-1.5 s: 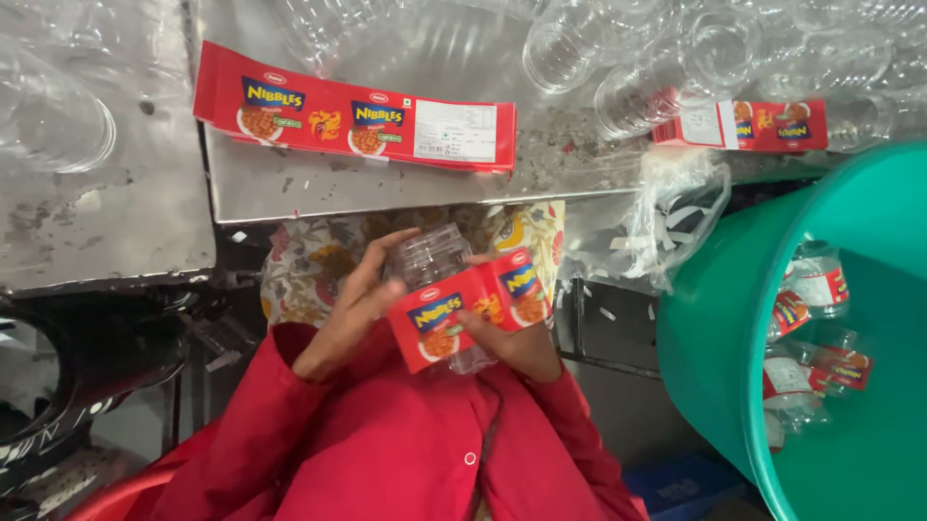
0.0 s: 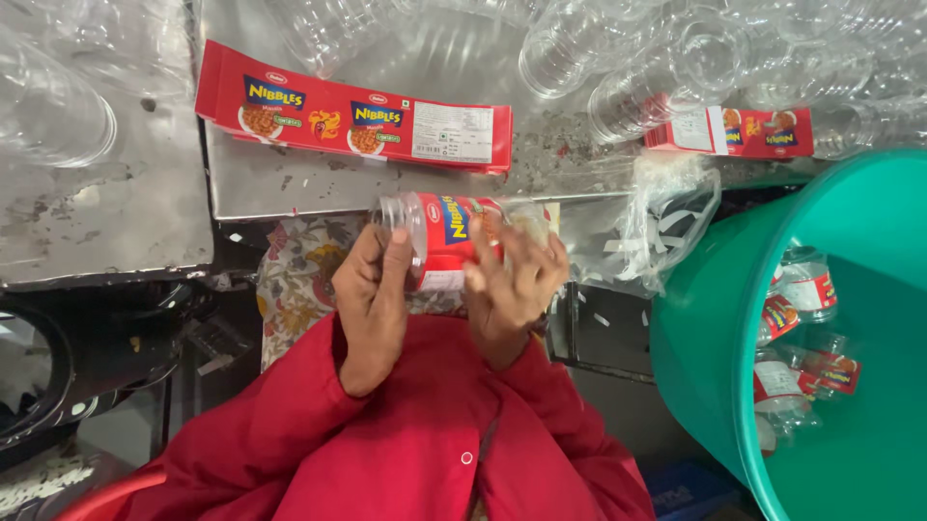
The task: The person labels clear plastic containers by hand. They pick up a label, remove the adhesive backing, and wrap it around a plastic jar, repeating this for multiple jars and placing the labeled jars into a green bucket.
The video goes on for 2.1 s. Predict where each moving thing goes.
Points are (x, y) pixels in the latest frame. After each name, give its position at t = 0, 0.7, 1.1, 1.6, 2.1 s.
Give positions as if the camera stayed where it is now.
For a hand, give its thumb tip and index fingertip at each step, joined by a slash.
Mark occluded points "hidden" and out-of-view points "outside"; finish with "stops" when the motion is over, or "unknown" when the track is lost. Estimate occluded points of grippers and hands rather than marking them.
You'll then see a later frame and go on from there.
clear plastic jar: (452, 242) (880, 310) stops
red Nibbles label: (456, 240) (884, 358) hidden hidden hidden
red Nibbles label: (355, 119) (349, 117) (432, 190) (437, 236) (406, 272)
left hand: (401, 238)/(406, 266) (499, 174)/(494, 144) (503, 209)/(503, 202) (448, 273)/(445, 266) (466, 299)/(474, 281)
right hand: (471, 257)/(476, 225) (783, 251)/(772, 223) (476, 205)/(493, 168) (463, 271)/(463, 260) (541, 240)/(518, 243)

